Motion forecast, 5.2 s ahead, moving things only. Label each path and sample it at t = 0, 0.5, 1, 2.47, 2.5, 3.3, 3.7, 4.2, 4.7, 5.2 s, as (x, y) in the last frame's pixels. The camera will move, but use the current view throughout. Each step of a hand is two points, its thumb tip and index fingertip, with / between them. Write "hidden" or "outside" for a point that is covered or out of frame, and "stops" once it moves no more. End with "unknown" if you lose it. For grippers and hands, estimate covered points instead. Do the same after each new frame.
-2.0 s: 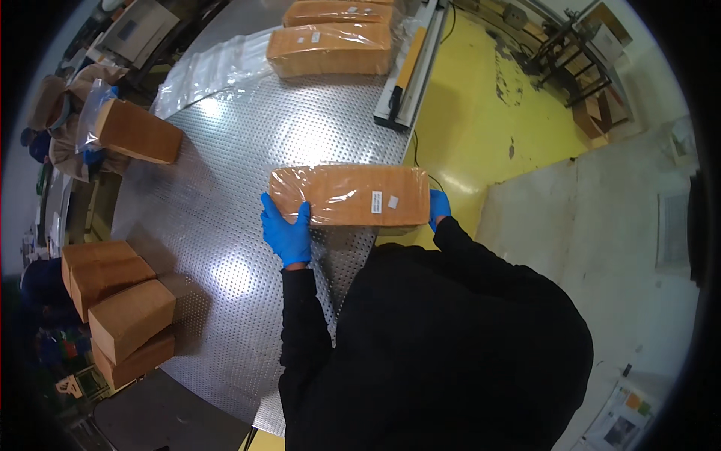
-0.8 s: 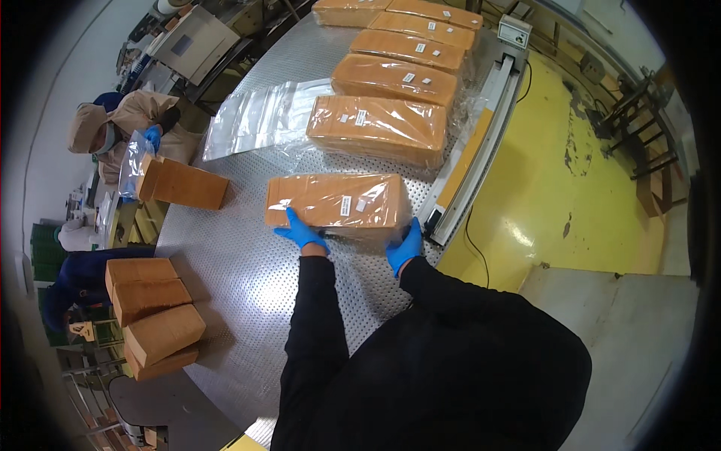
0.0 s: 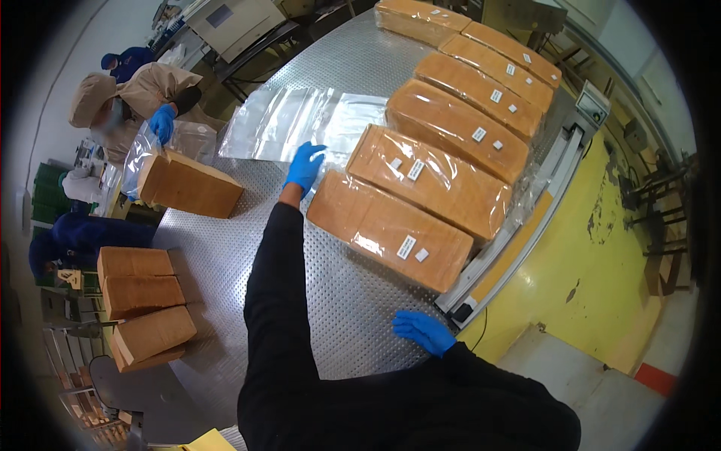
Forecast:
clear plastic bag: hidden (325, 132) (281, 224) (233, 407) (233, 404) (252, 407) (260, 404) (269, 405) (274, 405) (260, 420)
tall golden bread loaf: (154, 335) (154, 335) (154, 335) (154, 335) (154, 335) (237, 336) (260, 354) stops
left hand: (321, 157)/(324, 148) (325, 158)/(322, 152) (292, 272)/(290, 270) (200, 384)/(196, 376) (198, 380)/(196, 370) (271, 373)/(257, 358) (314, 398)/(299, 389) (324, 410)/(312, 405) (276, 417)/(280, 423) (287, 431)/(285, 435)
right hand: (414, 321)/(400, 315) (416, 322)/(403, 316) (414, 313)/(404, 309) (136, 330)/(138, 315) (140, 324)/(143, 311) (290, 338)/(286, 323) (349, 362)/(348, 358) (311, 390)/(316, 392) (314, 389)/(323, 385) (265, 405)/(262, 405)

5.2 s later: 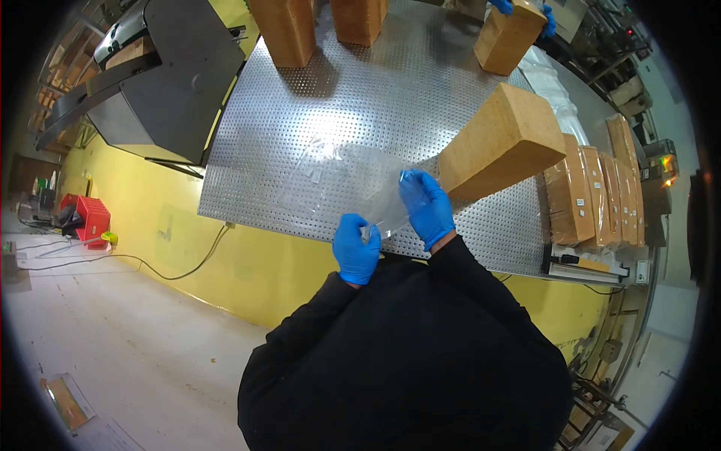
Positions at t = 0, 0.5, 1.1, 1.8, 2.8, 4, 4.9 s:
clear plastic bag: (358, 186) (341, 213) (440, 232) (478, 219) (498, 119) (509, 136) (480, 153)
left hand: (377, 224)/(365, 227) (355, 135)/(418, 124) (477, 173)/(475, 170) (495, 132)/(486, 133) (467, 85)/(472, 84) (476, 145)/(470, 129) (425, 167)/(421, 166)
right hand: (425, 176)/(410, 173) (498, 200)/(476, 182) (565, 206)/(560, 215) (576, 153)/(568, 160) (535, 108)/(524, 101) (530, 157)/(525, 142) (492, 177)/(487, 172)

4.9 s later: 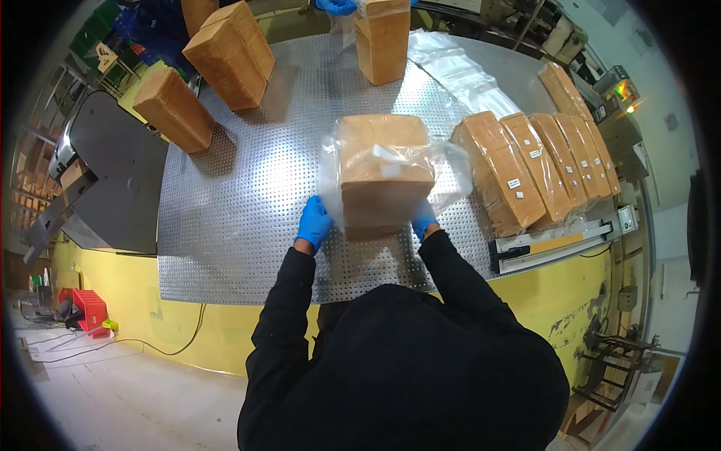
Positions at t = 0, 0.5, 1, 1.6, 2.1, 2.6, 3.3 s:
clear plastic bag: (389, 175) (387, 173) (374, 181) (363, 172) (351, 152) (373, 163) (385, 174)
tall golden bread loaf: (383, 175) (386, 177) (379, 180) (367, 176) (357, 164) (369, 173) (387, 179)
left hand: (334, 208)/(331, 209) (339, 199)/(338, 184) (342, 218)/(347, 205) (371, 230)/(312, 208) (361, 216)/(324, 197) (317, 210)/(311, 193) (334, 207)/(332, 193)
right hand: (404, 197)/(399, 193) (410, 211)/(406, 203) (397, 223)/(391, 214) (397, 228)/(388, 215) (403, 162)/(392, 151) (412, 177)/(400, 168) (417, 215)/(405, 212)

